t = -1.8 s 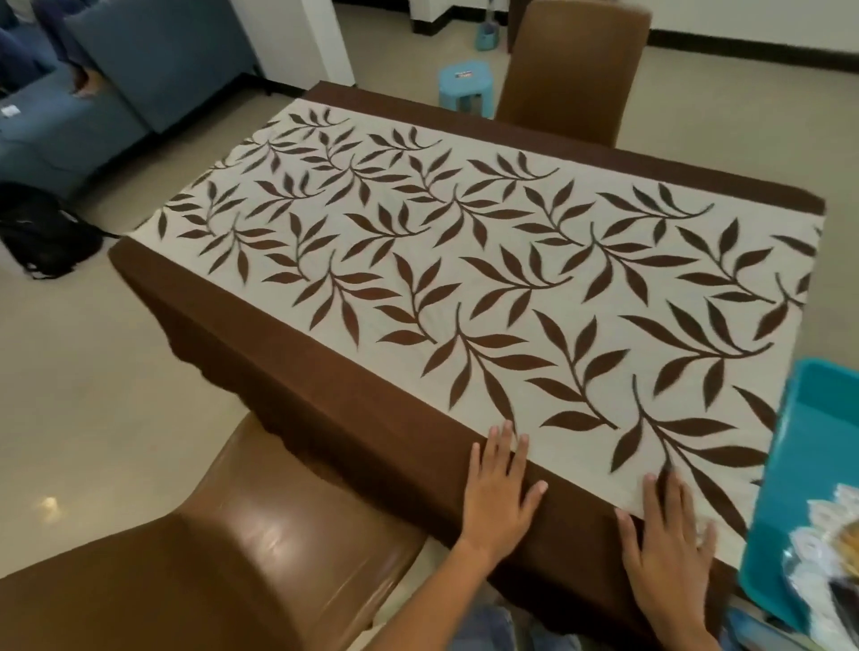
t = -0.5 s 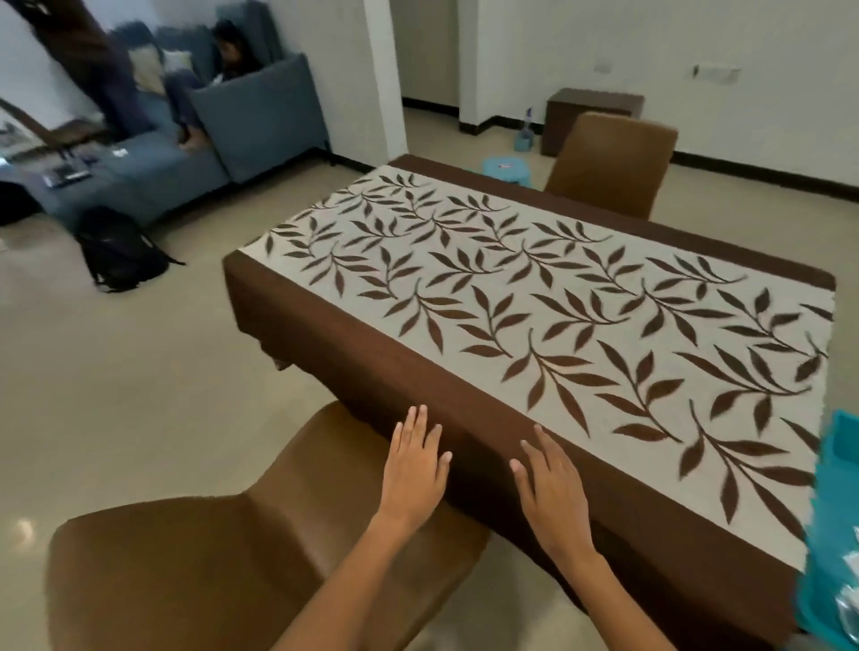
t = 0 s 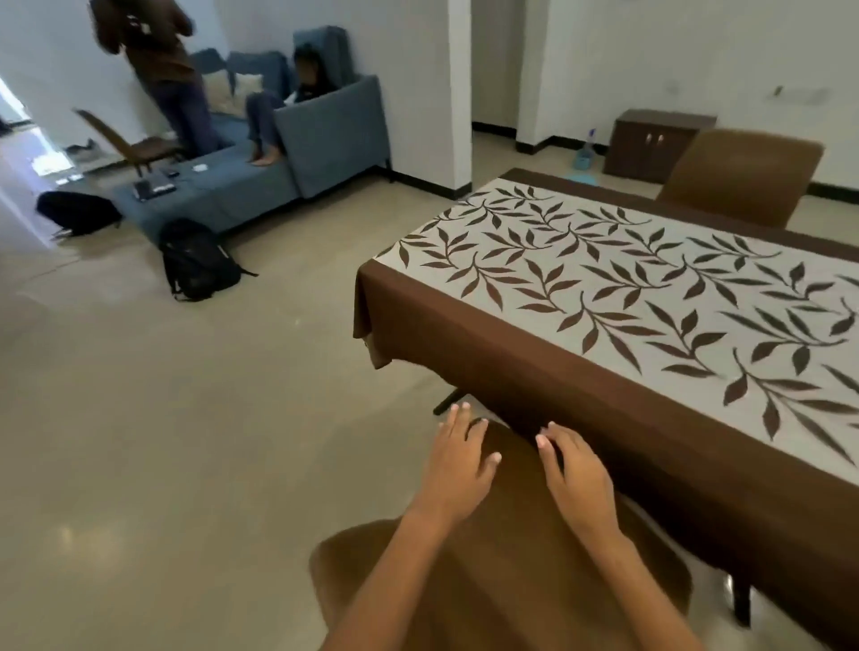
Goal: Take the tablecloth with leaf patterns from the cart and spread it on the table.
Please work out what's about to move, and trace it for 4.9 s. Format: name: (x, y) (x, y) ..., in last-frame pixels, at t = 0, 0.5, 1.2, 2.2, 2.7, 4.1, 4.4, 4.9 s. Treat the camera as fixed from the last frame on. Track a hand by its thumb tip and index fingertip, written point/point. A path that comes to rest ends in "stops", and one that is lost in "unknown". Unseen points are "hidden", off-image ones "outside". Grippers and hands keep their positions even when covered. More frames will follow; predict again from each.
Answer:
leaf-patterned tablecloth: (631, 289) (631, 289) (631, 289) (610, 287) (611, 290) (615, 296) (618, 296) (606, 293)
left hand: (493, 444)/(484, 409) (338, 396)/(343, 378) (389, 277)/(392, 262) (409, 269)/(413, 257) (414, 266)/(419, 255) (482, 190)/(487, 197) (491, 194)/(495, 198) (443, 246)/(454, 235)
right hand: (540, 442)/(540, 431) (392, 378)/(405, 377) (425, 287)/(435, 289) (432, 291)/(460, 289) (436, 287)/(462, 285) (485, 197)/(505, 202) (494, 203)/(511, 200) (466, 245)/(487, 245)

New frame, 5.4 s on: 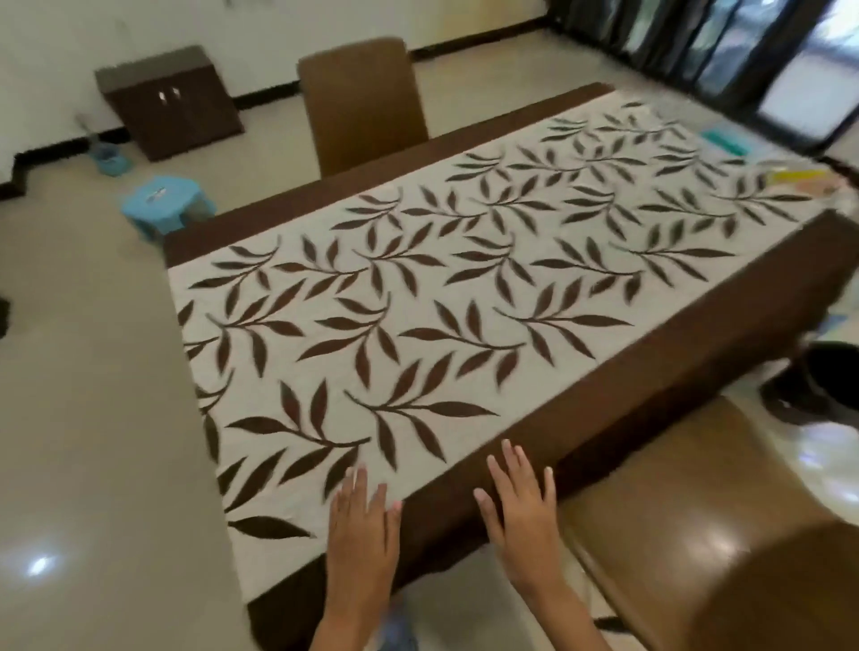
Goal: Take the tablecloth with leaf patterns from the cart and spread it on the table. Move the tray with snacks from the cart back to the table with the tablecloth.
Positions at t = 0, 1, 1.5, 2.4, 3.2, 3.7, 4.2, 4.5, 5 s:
ornate silver tray: (801, 180) (801, 180) (801, 180) (801, 185) (829, 162) outside (768, 123) (639, 158) (580, 182)
pile of nut shells: hidden (806, 183) (806, 183) (783, 174) (807, 150) outside (738, 125) (607, 167) (550, 195)
yellow nut packet: (799, 176) (799, 176) (799, 176) (811, 166) (856, 124) outside outside (776, 30) (724, 39)
orange snack packet: hidden (848, 188) (848, 188) (820, 185) outside outside outside (725, 100) (664, 116)
black almonds packet: hidden (837, 205) (837, 205) (809, 207) (850, 173) outside outside (735, 136) (678, 148)
left hand: (395, 495)/(386, 495) outside outside (789, 171)/(762, 176) (795, 144)/(790, 149) outside (734, 99)/(761, 126) (598, 148)/(618, 177) (537, 189)/(565, 207)
right hand: (478, 483)/(485, 465) outside outside (852, 174)/(848, 165) outside outside (785, 78)/(770, 69) (655, 109)/(640, 101) (586, 129)/(574, 126)

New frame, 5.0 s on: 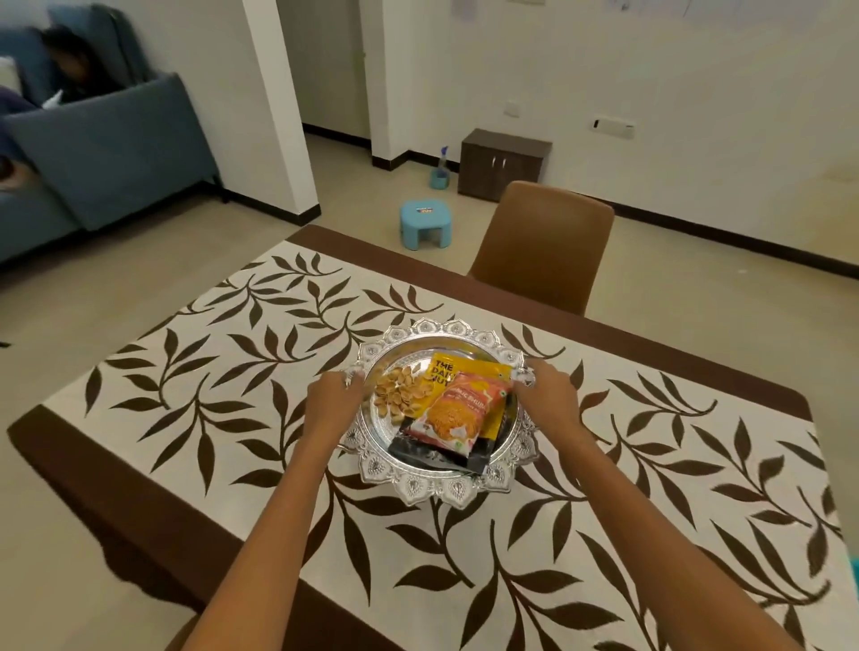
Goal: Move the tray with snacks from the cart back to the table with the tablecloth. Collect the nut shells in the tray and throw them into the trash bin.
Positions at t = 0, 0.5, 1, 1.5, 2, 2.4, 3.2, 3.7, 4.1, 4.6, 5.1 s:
pile of nut shells: (399, 391) (402, 385) (403, 386) (392, 392) (386, 372) (371, 395) (344, 411) (369, 402) (377, 389) (351, 400) (364, 399)
yellow nut packet: (452, 372) (458, 355) (409, 342) stops
orange snack packet: (459, 411) (467, 396) (462, 380) stops
black almonds packet: (432, 452) (448, 436) (418, 433) stops
left hand: (360, 368)/(354, 401) (375, 374)/(362, 397) (386, 393)/(373, 363) (329, 369)/(356, 354) (353, 365)/(381, 347) (358, 374)/(379, 359) (336, 386)/(361, 366) (361, 384)/(372, 372) (371, 371)/(385, 360) (343, 379)/(366, 365) (356, 378)/(378, 366)
right hand: (512, 378)/(517, 368) (512, 364)/(519, 351) (414, 387)/(412, 354) (405, 398)/(394, 389) (390, 378)/(376, 367) (386, 360)/(374, 358) (392, 399)/(384, 389) (367, 379)/(360, 371) (387, 359)/(369, 362) (410, 409)/(405, 391) (418, 377)/(410, 375)

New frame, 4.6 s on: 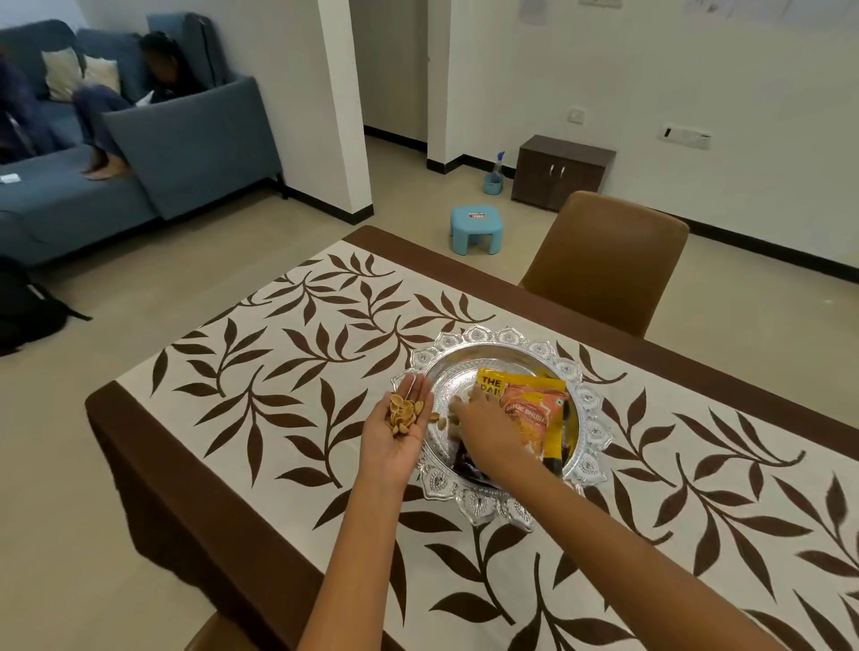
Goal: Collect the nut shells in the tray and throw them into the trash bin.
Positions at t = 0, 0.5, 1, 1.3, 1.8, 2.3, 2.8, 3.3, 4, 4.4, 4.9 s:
pile of nut shells: (403, 413) (416, 414) (427, 412) (405, 414) (400, 423) (414, 419) (408, 424) (417, 426) (429, 425) stops
yellow nut packet: (498, 387) (498, 387) (498, 387) (498, 387) (498, 387) (498, 387) (498, 387) (465, 399) (473, 414) (473, 414) (489, 393)
orange snack packet: (533, 419) (533, 419) (533, 419) (533, 419) (533, 419) (533, 419) (533, 419) (532, 401) (532, 399) (532, 399) (546, 394)
black almonds packet: (472, 466) (472, 466) (472, 466) (472, 466) (472, 466) (472, 466) (472, 466) (493, 468) (498, 473) stops
left hand: (396, 391)/(421, 379) (410, 391)/(433, 381) (427, 384)/(441, 376) (402, 390)/(423, 377) (394, 401)/(418, 389) (412, 395)/(430, 384) (405, 402)/(427, 390) (413, 404)/(436, 396) (423, 401)/(443, 396) (415, 403)/(440, 393) (422, 405)/(448, 396)
right hand: (461, 427)/(456, 408) (472, 395)/(464, 393) (430, 394)/(417, 385) (459, 397)/(451, 384) (453, 402)/(445, 398) (436, 384)/(423, 376) (473, 424)/(460, 408) (461, 390)/(457, 386) (437, 399)/(441, 390) (462, 422)/(474, 413) (501, 478)/(490, 459)

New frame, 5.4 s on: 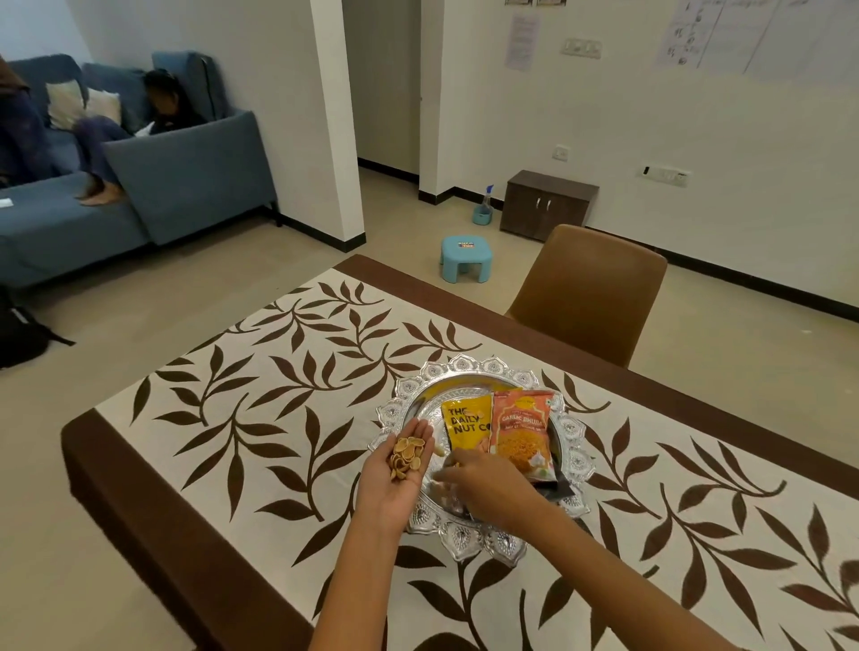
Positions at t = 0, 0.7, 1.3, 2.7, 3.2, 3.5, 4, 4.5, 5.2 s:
pile of nut shells: (405, 456) (392, 462) (389, 472) (395, 459) (404, 457) (411, 459) (417, 454) (409, 458) (424, 458)
yellow nut packet: (467, 420) (467, 420) (467, 420) (454, 436) (468, 420) stops
black almonds packet: (550, 487) (550, 487) (550, 487) (495, 500) (549, 492) stops
left hand: (400, 436)/(426, 426) (386, 440)/(410, 429) (381, 449)/(406, 439) (391, 436)/(414, 428) (398, 437)/(423, 427) (406, 437)/(432, 429) (413, 435)/(433, 426) (404, 436)/(426, 427) (421, 436)/(438, 427)
right hand: (456, 481)/(433, 469) (446, 467)/(437, 464) (429, 462)/(433, 459) (457, 411)/(456, 403) (446, 426)/(467, 401) (477, 430)/(468, 414) (432, 421)/(426, 420) (487, 477)/(487, 455) (427, 427)/(414, 423)

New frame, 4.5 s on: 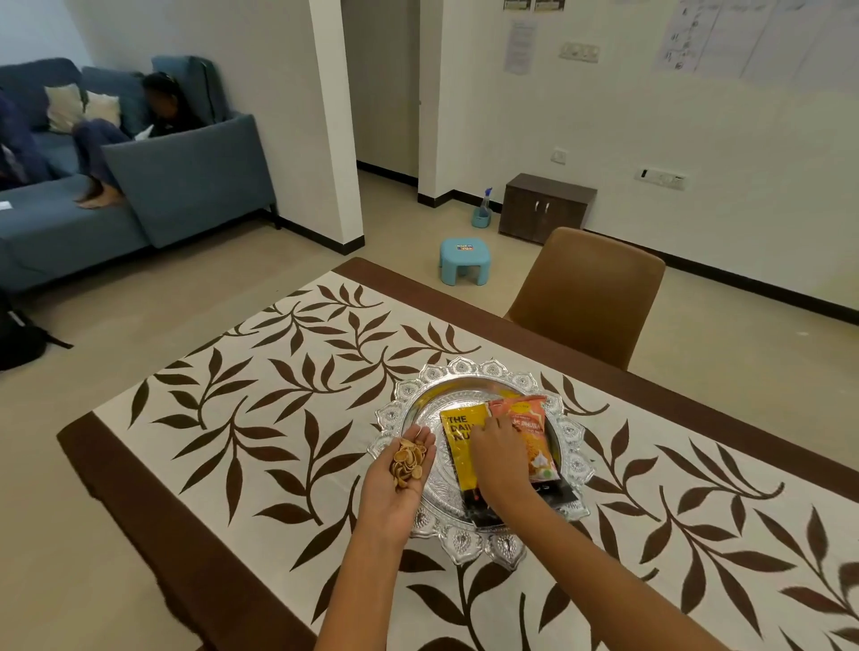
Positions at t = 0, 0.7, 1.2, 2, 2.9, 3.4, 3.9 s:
yellow nut packet: (462, 432) (462, 432) (462, 432) (477, 418) stops
black almonds packet: (548, 494) (548, 494) (548, 494) (565, 478) stops
left hand: (403, 439)/(425, 431) (420, 439)/(437, 430) (399, 439)/(421, 428) (395, 439)/(417, 430) (396, 441)/(420, 431) (401, 446)/(425, 435) (421, 444)/(434, 436)
right hand: (486, 480)/(487, 458) (426, 430)/(413, 426) (447, 456)/(463, 439) (459, 455)/(452, 418) (438, 473)/(422, 435) (448, 460)/(442, 457) (418, 459)/(406, 455)

